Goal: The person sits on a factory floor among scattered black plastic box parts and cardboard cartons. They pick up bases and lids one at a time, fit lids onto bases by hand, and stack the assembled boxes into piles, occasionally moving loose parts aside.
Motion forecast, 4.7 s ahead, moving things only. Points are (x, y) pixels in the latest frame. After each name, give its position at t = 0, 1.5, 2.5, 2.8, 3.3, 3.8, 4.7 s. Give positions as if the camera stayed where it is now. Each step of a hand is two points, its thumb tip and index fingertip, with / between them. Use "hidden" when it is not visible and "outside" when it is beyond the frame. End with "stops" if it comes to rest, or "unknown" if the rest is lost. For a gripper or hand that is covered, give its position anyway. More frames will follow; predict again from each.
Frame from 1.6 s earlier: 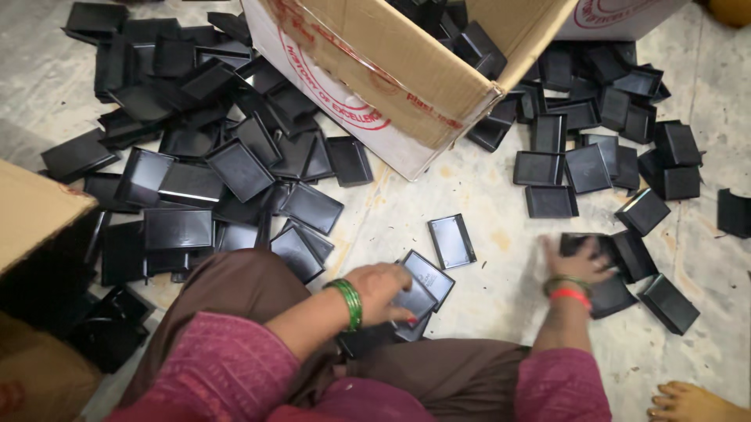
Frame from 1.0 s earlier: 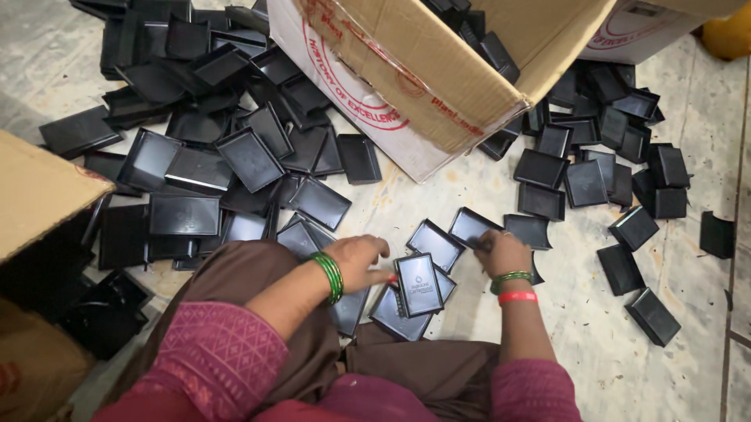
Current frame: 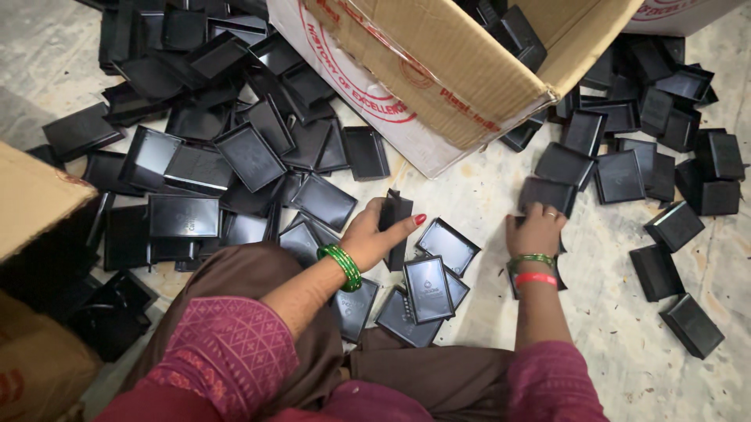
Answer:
black plastic box base: (395, 229) (397, 218) (404, 210) (391, 211) (385, 316) (386, 291) (386, 291)
black plastic box lid: (547, 196) (410, 213) (417, 214) (394, 211) hidden hidden hidden
black plastic box lid: (528, 239) (528, 239) (528, 239) (528, 239) (528, 239) (501, 230) (458, 246)
black plastic box base: (366, 152) (366, 152) (366, 152) (366, 152) (366, 152) (364, 143) (386, 233)
left hand: (418, 222)/(392, 212) (397, 191)/(399, 203) (391, 188)/(392, 186) (398, 189)/(373, 197) (419, 293)/(391, 289) (363, 161)/(367, 146) (371, 196)/(363, 199)
right hand: (507, 213)/(528, 200) (412, 212)/(417, 184) (435, 203)/(423, 172) (399, 220)/(397, 200) (500, 237)/(513, 209) (520, 225)/(525, 223) (413, 216)/(401, 202)

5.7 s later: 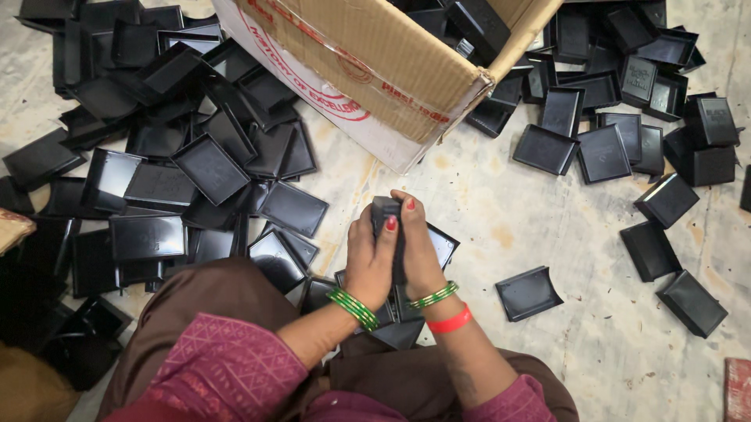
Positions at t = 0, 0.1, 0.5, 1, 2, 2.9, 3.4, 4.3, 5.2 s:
black plastic box base: (385, 229) (389, 227) (395, 227) (393, 222) hidden hidden (347, 349) stops
black plastic box lid: (440, 246) (440, 246) (440, 246) (440, 246) (440, 246) (440, 246) (440, 246) (440, 246) (379, 204)
black plastic box base: (546, 149) (546, 149) (546, 149) (546, 149) (546, 149) (524, 156) (481, 239) (343, 233) (350, 232)
black plastic box lid: (561, 111) (561, 111) (561, 111) (561, 111) (561, 111) (545, 115) (497, 195) (498, 209) (498, 209)
black plastic box lid: (603, 154) (603, 154) (603, 154) (603, 154) (603, 154) (587, 157) (528, 259) stops
left hand: (391, 222)/(373, 204) (390, 221)/(388, 207) (399, 220)/(382, 196) (400, 226)/(378, 201) (348, 355)/(344, 331) (342, 280)/(339, 273) (359, 264)/(353, 259) (368, 210)/(372, 211) (348, 194)/(360, 199)
right hand: (414, 205)/(392, 195) (418, 201)/(394, 194) (427, 202)/(403, 186) (418, 204)/(395, 187) (499, 204)/(528, 202) (508, 147)/(550, 122) (471, 216)/(498, 211) (379, 242)/(383, 236) (386, 217)/(399, 192)

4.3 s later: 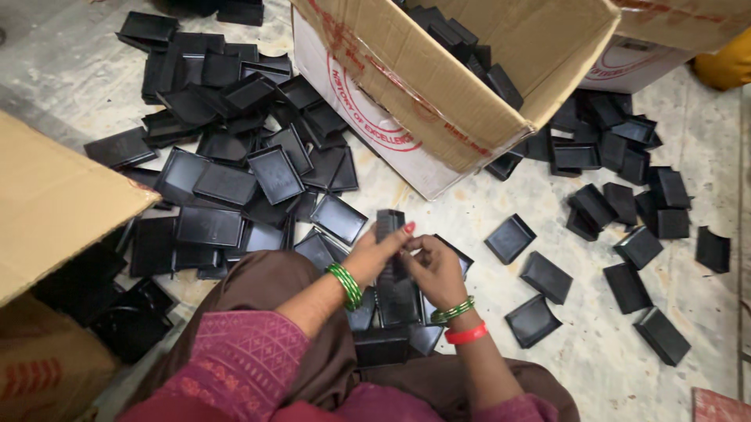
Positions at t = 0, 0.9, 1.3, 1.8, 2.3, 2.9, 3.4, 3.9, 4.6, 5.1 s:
black plastic box lid: (452, 256) (420, 220) (420, 227) (412, 244) (419, 254) hidden hidden hidden hidden hidden
black plastic box base: (391, 240) (398, 239) (399, 238) (411, 245) (419, 251) (381, 351) stops
black plastic box lid: (510, 238) (510, 238) (510, 238) (510, 238) (510, 238) (512, 232) (500, 223) (454, 217) (428, 234) (425, 237)
black plastic box base: (338, 219) (338, 219) (338, 219) (338, 219) (338, 219) (338, 219) (352, 223) (408, 231) (412, 239) (410, 243)
left hand: (408, 225)/(403, 230) (391, 210)/(392, 219) (401, 219)/(389, 216) (390, 222)/(399, 229) (417, 234)/(409, 241) (399, 336)/(389, 317) (347, 228)/(355, 203) (419, 218)/(397, 215) (380, 187)/(409, 210) (396, 193)/(416, 204)
right hand: (406, 257)/(409, 253) (420, 234)/(432, 214) (419, 233)/(416, 217) (404, 240)/(406, 213) (432, 223)/(424, 214) (481, 228)/(512, 225) (479, 238)/(493, 235) (433, 237)/(463, 193) (409, 234)/(424, 205) (416, 230)/(423, 202)

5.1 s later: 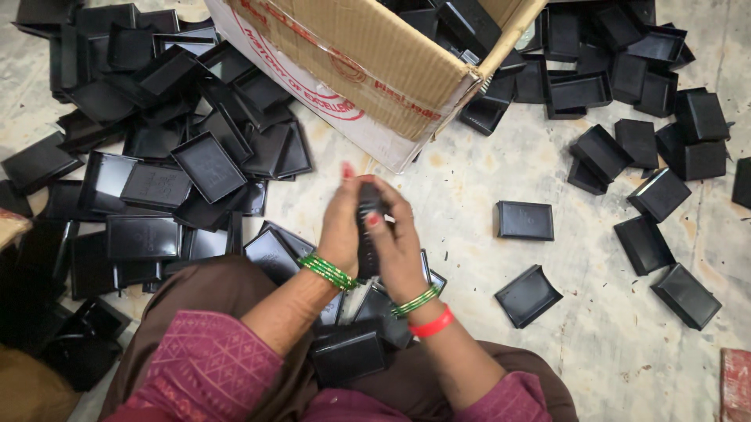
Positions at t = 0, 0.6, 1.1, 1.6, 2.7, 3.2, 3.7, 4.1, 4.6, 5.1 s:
black plastic box lid: (372, 229) (387, 229) (392, 215) (377, 221) hidden hidden hidden hidden hidden hidden
black plastic box base: (366, 232) (383, 231) (391, 219) (376, 219) (364, 342) stops
black plastic box lid: (524, 220) (524, 220) (524, 220) (524, 220) (475, 212) (477, 213) (457, 200) (388, 228) (373, 224) (369, 224)
black plastic box base: hidden hidden hidden hidden hidden hidden (251, 163) (360, 227) stops
left hand: (346, 173)/(378, 181) (378, 190)/(367, 176) (379, 188)/(384, 188) (372, 176)/(357, 200) (298, 173)/(260, 139) (282, 123)/(268, 92) (277, 173)/(263, 162) (362, 238)/(343, 184) (346, 207)/(334, 176) (348, 205)/(342, 177)
right hand: (371, 216)/(380, 181) (396, 206)/(391, 181) (397, 210)/(392, 186) (399, 202)/(392, 185) (468, 239)/(500, 212) (471, 237)/(495, 212) (453, 227)/(466, 185) (396, 255)/(375, 192) (381, 248)/(367, 193) (369, 252)/(367, 191)

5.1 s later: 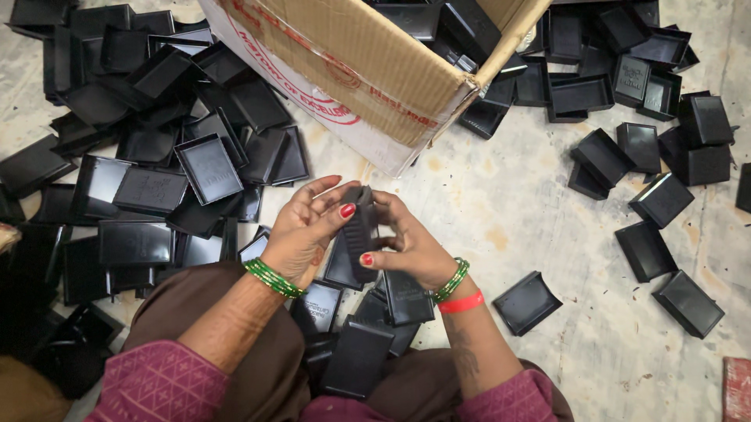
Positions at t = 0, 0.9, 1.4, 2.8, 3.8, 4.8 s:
black plastic box lid: (527, 304) (527, 304) (519, 301) (431, 232) (411, 207) (413, 201)
black plastic box lid: (365, 232) (376, 258) hidden hidden hidden hidden
black plastic box base: (357, 237) (372, 259) (356, 383) stops
black plastic box base: (209, 169) (209, 169) (209, 169) (372, 220) (378, 213) (374, 209)
left hand: (344, 211)/(338, 182) (365, 253)/(360, 244) (334, 214)/(312, 183) (361, 191)/(381, 199) (379, 190)/(385, 184) (362, 177)/(385, 171)
right hand: (365, 260)/(364, 197) (406, 205)/(398, 218) (498, 264)/(557, 243) (391, 248)/(405, 190) (395, 222)/(402, 200) (388, 228)/(395, 176)

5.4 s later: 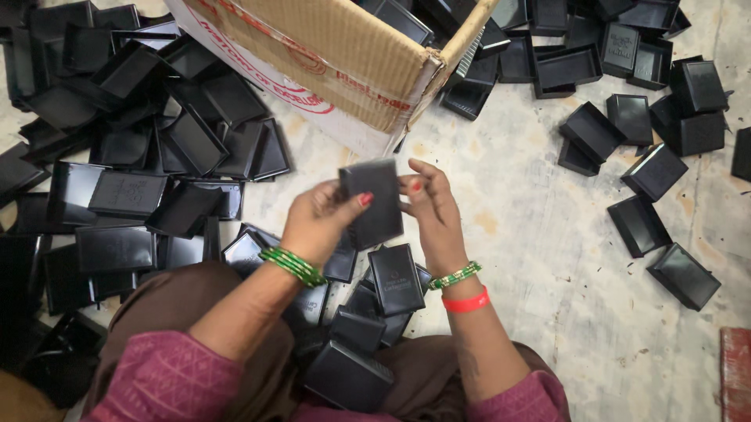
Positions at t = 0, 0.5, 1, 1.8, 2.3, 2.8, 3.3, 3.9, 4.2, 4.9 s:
black plastic box lid: (373, 203) (390, 219) hidden hidden hidden hidden hidden hidden hidden hidden
black plastic box base: (370, 203) (388, 221) (345, 378) (370, 379) stops
black plastic box lid: (593, 132) (593, 132) (593, 132) (542, 170) (486, 235) (531, 257) (386, 308) (401, 296) (506, 243) (525, 271)
black plastic box lid: (578, 158) (578, 158) (578, 158) (570, 157) (563, 166) stops
black plastic box base: hidden hidden hidden hidden hidden hidden (156, 303) (237, 416) outside (253, 365)
left hand: (370, 203)/(372, 188) (398, 228)/(379, 223) (342, 385)/(351, 275) (373, 331)/(373, 272) (255, 184)/(208, 164) (216, 192)/(196, 180) (175, 328)/(79, 237) (217, 402)/(222, 311) outside/(310, 369) (235, 338)/(267, 301)
right hand: (403, 189)/(404, 167) (417, 181)/(402, 197) (501, 164)/(550, 150) (518, 193)/(546, 162) (485, 250)/(498, 241) (529, 261)/(533, 258) (402, 339)/(426, 265) (398, 314)/(434, 240) (490, 223)/(538, 213) (507, 194)/(569, 161)

